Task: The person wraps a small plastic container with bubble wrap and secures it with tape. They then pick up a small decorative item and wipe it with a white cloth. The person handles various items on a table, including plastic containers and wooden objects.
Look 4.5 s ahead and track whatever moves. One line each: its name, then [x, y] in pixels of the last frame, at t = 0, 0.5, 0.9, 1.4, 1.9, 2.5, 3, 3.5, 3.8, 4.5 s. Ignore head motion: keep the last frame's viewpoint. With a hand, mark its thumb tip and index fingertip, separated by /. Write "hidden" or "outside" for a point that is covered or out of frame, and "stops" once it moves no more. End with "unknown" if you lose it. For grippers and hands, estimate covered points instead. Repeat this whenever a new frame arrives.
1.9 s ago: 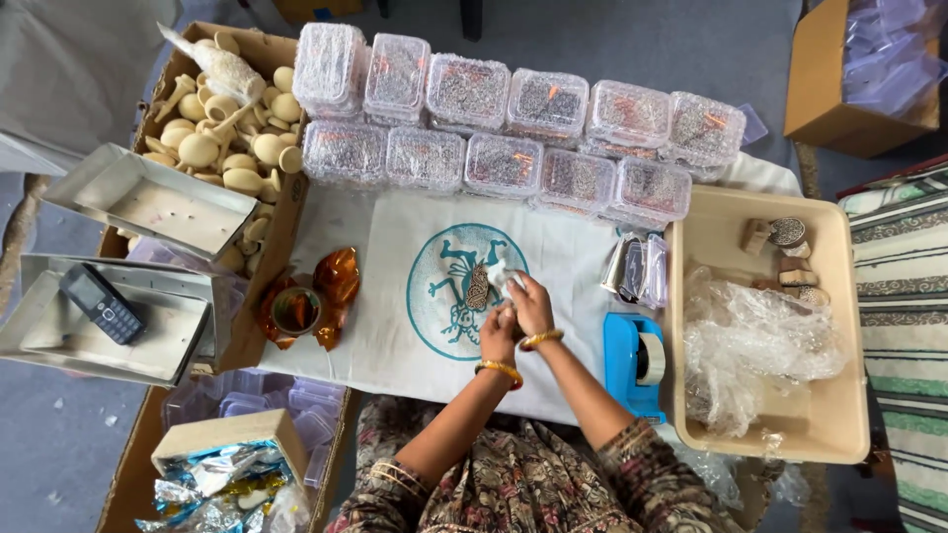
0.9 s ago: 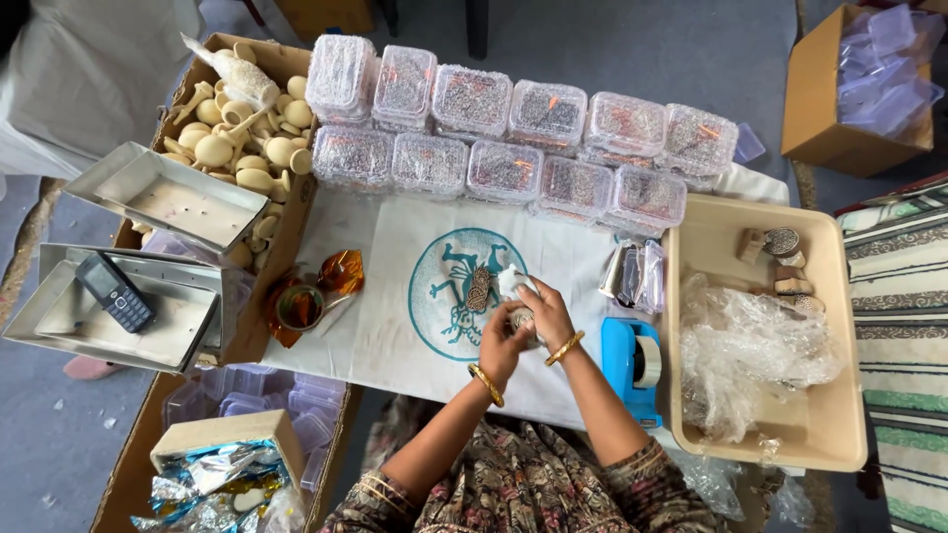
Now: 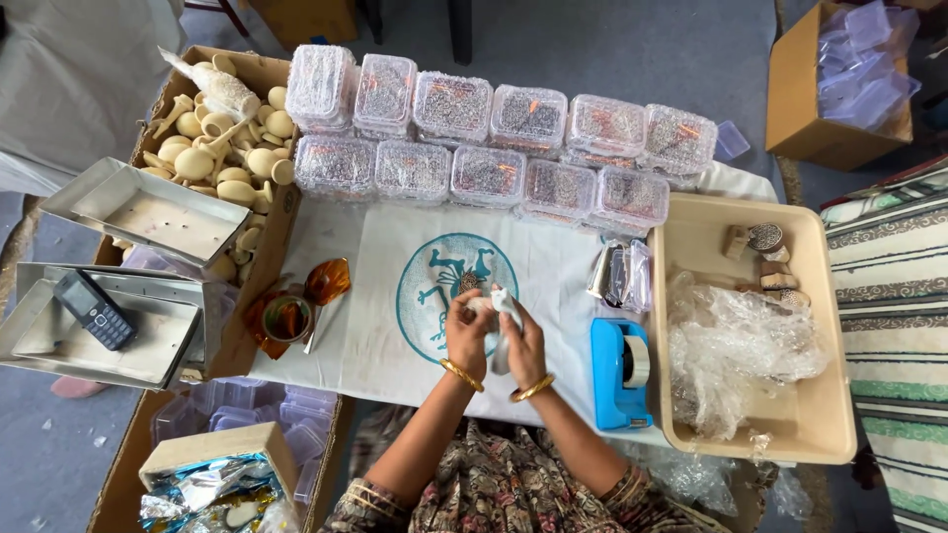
white cloth: [504, 305] [489, 316] [505, 294] [505, 288] [512, 319] [506, 307] [514, 301] [509, 296] [527, 282] [508, 290]
small round carved wooden block: [480, 305] [471, 301] [489, 310] [491, 305] [488, 306] [486, 302] [482, 305] [486, 297] [510, 323] [493, 303]
left hand: [485, 308]/[469, 293] [471, 297]/[469, 290] [504, 309]/[494, 293] [510, 320]/[484, 291] [490, 306]/[490, 291] [494, 306]/[486, 296] [501, 303]/[471, 273] [500, 303]/[485, 287] [516, 322]/[517, 304] [510, 310]/[501, 288]
right hand: [506, 311]/[505, 288] [489, 329]/[496, 295] [504, 305]/[498, 289] [503, 299]/[493, 290] [508, 320]/[514, 313] [503, 314]/[506, 288] [509, 307]/[500, 289] [504, 305]/[495, 273] [532, 288]/[522, 264] [507, 298]/[496, 276]

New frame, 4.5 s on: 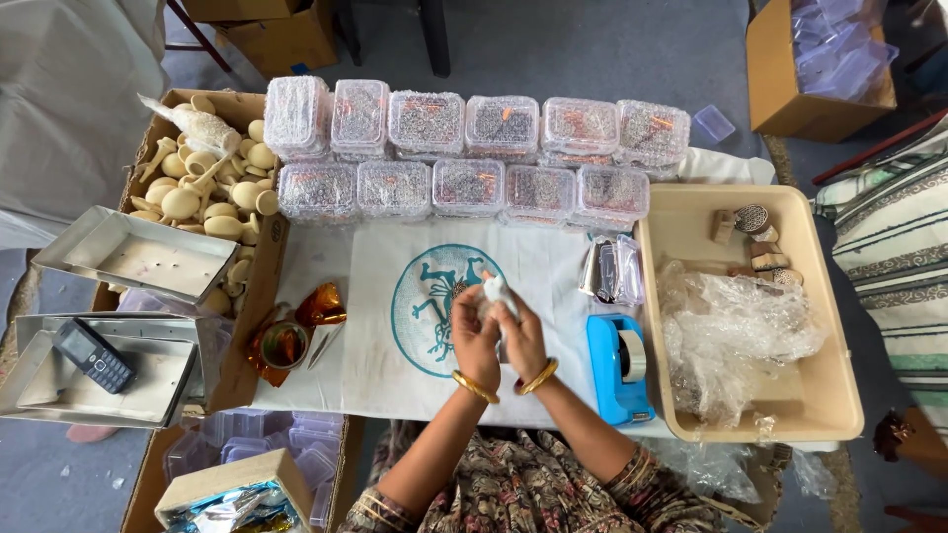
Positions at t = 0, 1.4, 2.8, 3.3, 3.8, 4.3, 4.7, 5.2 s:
white cloth: [498, 295] [522, 285] [517, 291] [524, 289] [529, 286] [520, 286] [507, 303] [515, 304]
small round carved wooden block: [486, 308] [514, 323] [507, 323] [516, 330] [513, 330] [511, 319] [489, 304] [494, 299]
left hand: [503, 314]/[492, 292] [525, 326]/[526, 314] [520, 326]/[503, 299] [523, 325]/[525, 318] [527, 325]/[507, 302] [513, 322]/[495, 303] [499, 303]/[484, 282] [509, 302]/[498, 276]
right hand: [497, 303]/[486, 281] [524, 285]/[513, 263] [523, 294]/[509, 272] [520, 297]/[509, 275] [543, 288]/[523, 266] [530, 296]/[517, 269] [506, 316]/[510, 280] [514, 315]/[520, 277]

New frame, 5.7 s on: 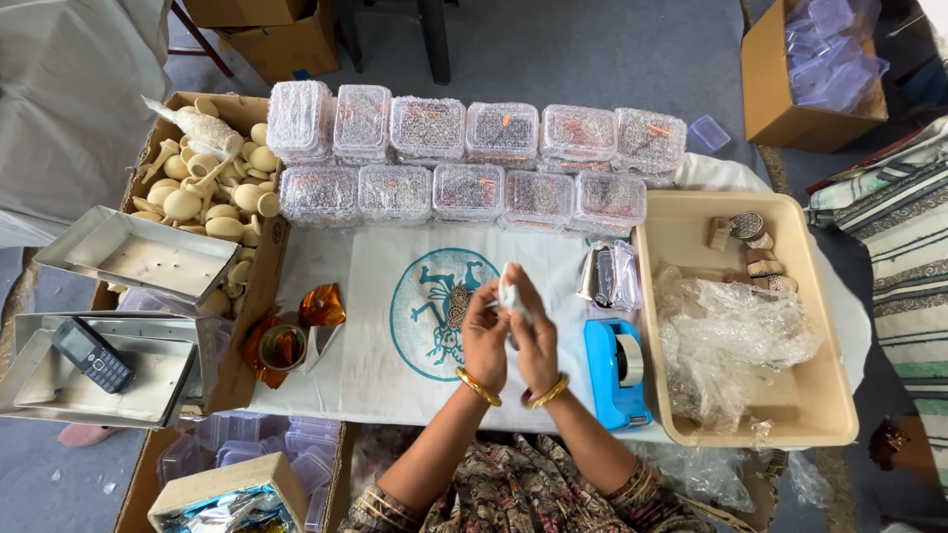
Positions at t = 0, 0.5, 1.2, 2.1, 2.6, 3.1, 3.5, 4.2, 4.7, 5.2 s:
white cloth: [510, 296] [534, 281] [505, 304] [511, 313] [524, 289] [533, 281] [527, 283] [518, 302] [551, 294] [472, 318]
small round carved wooden block: [498, 308] [528, 315] [497, 317] [481, 310] [512, 314] [532, 318] [526, 320] [496, 320] [501, 323] [492, 329]
left hand: [519, 311]/[509, 288] [537, 326]/[509, 293] [506, 317]/[501, 312] [507, 313]/[482, 289] [529, 324]/[517, 294] [539, 328]/[534, 299] [534, 328]/[525, 303] [523, 320]/[501, 292] [521, 332]/[512, 299] [473, 335]/[489, 316]
right hand: [516, 311]/[518, 272] [546, 290]/[525, 273] [517, 315]/[508, 288] [518, 319]/[505, 297] [534, 304]/[522, 279] [548, 287]/[528, 267] [550, 286]/[529, 271] [522, 313]/[512, 285] [559, 285]/[550, 260] [480, 330]/[471, 303]

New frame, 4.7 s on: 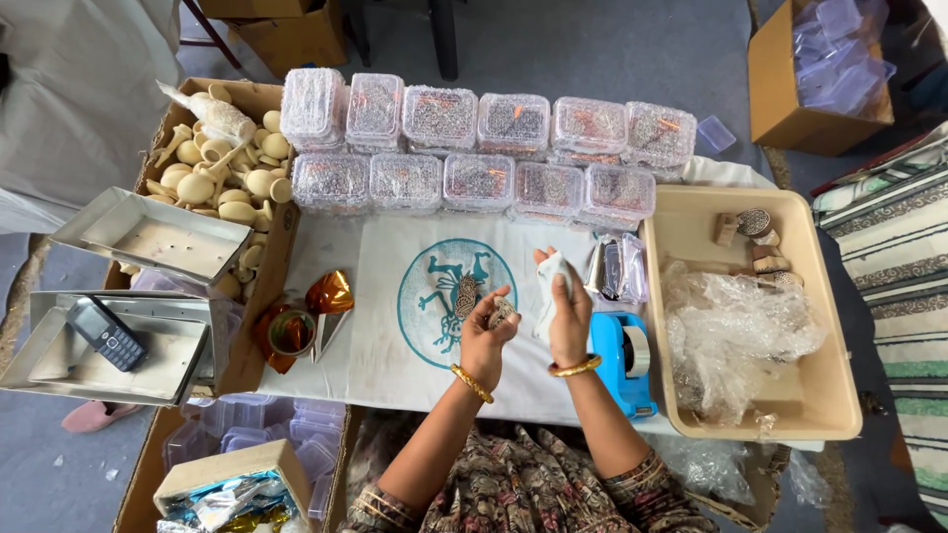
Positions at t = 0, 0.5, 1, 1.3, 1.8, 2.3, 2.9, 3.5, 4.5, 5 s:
white cloth: [551, 284] [472, 309] [501, 323] [528, 316] [535, 321] [489, 324] [486, 315] [482, 295] [478, 303] [480, 306]
small round carved wooden block: [501, 314] [483, 316] [474, 317] [472, 286] [460, 271] [459, 253] stops
left hand: [521, 323]/[511, 290] [471, 326]/[488, 308] [485, 322]/[482, 316] [497, 313]/[498, 299] [483, 334]/[492, 313] [499, 363]/[496, 330] [501, 362]/[500, 334] [501, 364]/[501, 336] [503, 364]/[498, 331] [502, 364]/[495, 329]
right hand: [559, 275]/[550, 251] [480, 320]/[470, 293] [506, 332]/[504, 314] [537, 322]/[537, 308] [537, 330]/[530, 311] [494, 326]/[490, 318] [493, 330]/[485, 315] [489, 306]/[481, 293] [484, 318]/[475, 306] [488, 322]/[478, 305]

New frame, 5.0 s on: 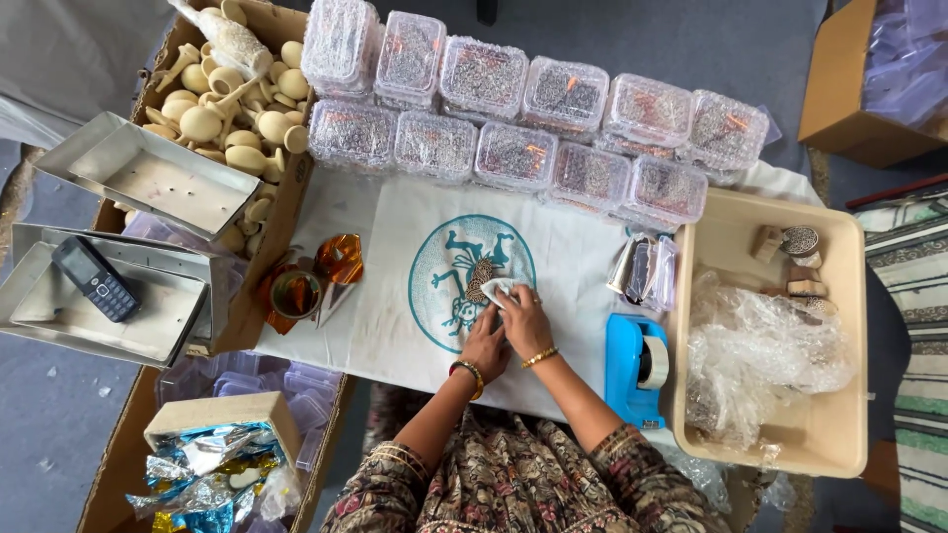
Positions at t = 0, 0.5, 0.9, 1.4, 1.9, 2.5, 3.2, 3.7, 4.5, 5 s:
white cloth: [498, 289] [523, 284] [523, 286] [492, 270] [470, 286] [474, 286] [475, 258] [475, 261] [483, 281] [493, 285]
oblong carved wooden block: [480, 278] [480, 278] [479, 279] [472, 281] hidden hidden [473, 290] [475, 293] [480, 296] [483, 298]
left hand: [509, 349]/[507, 312] [481, 326]/[485, 318] [479, 311]/[463, 278] [473, 309]/[463, 276] [468, 302]/[466, 292] [471, 308]/[469, 292] [477, 307]/[469, 285] [476, 309]/[471, 290] [472, 320]/[473, 298] [478, 323]/[479, 292]
right hand: [503, 307]/[495, 288] [531, 297]/[529, 279] [523, 299]/[527, 287] [506, 292]/[496, 269] [489, 299]/[471, 280] [487, 304]/[475, 283] [486, 273]/[469, 256] [491, 277]/[467, 264] [497, 300]/[488, 279] [504, 311]/[495, 288]

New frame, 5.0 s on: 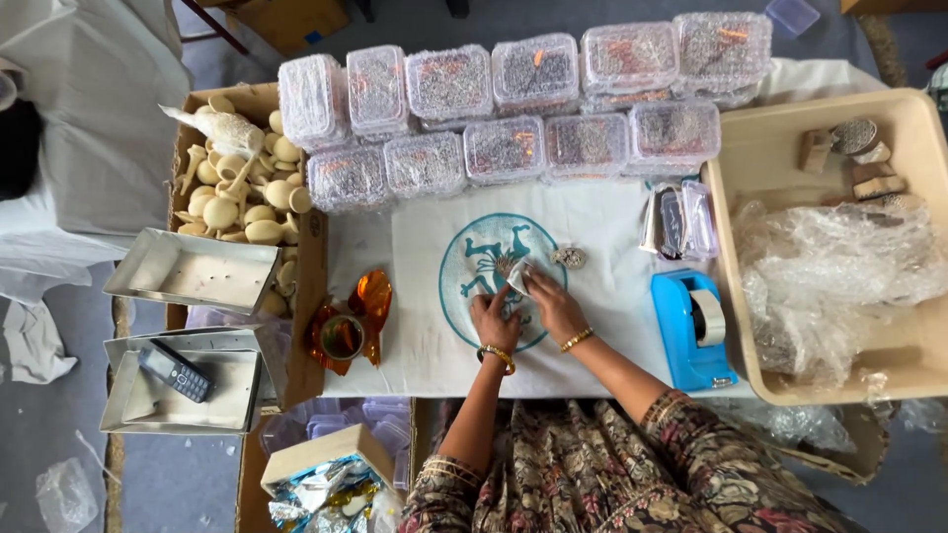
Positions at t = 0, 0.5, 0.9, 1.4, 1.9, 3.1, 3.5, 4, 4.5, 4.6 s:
white cloth: [520, 275] [549, 275] [545, 278] [499, 286] [502, 261] [521, 268] [523, 229] [511, 268] [515, 255] [509, 259]
oblong carved wooden block: [508, 293] [522, 276] [515, 281] [512, 287] [509, 293] [504, 260] [532, 271] [516, 290] [521, 303] [527, 308]
left hand: [517, 316]/[509, 286] [516, 305]/[506, 282] [523, 308]/[502, 279] [515, 310]/[495, 288] [520, 309]/[501, 289] [505, 276]/[501, 274] [534, 288]/[524, 283] [510, 284]/[483, 264] [509, 283]/[504, 277] [517, 289]/[512, 282]
right hand: [538, 297]/[522, 278] [554, 290]/[556, 274] [551, 294]/[549, 279] [520, 289]/[493, 284] [526, 272]/[508, 259] [525, 286]/[527, 263] [534, 242]/[528, 228] [530, 276]/[523, 262] [525, 270]/[524, 250] [523, 265]/[515, 252]

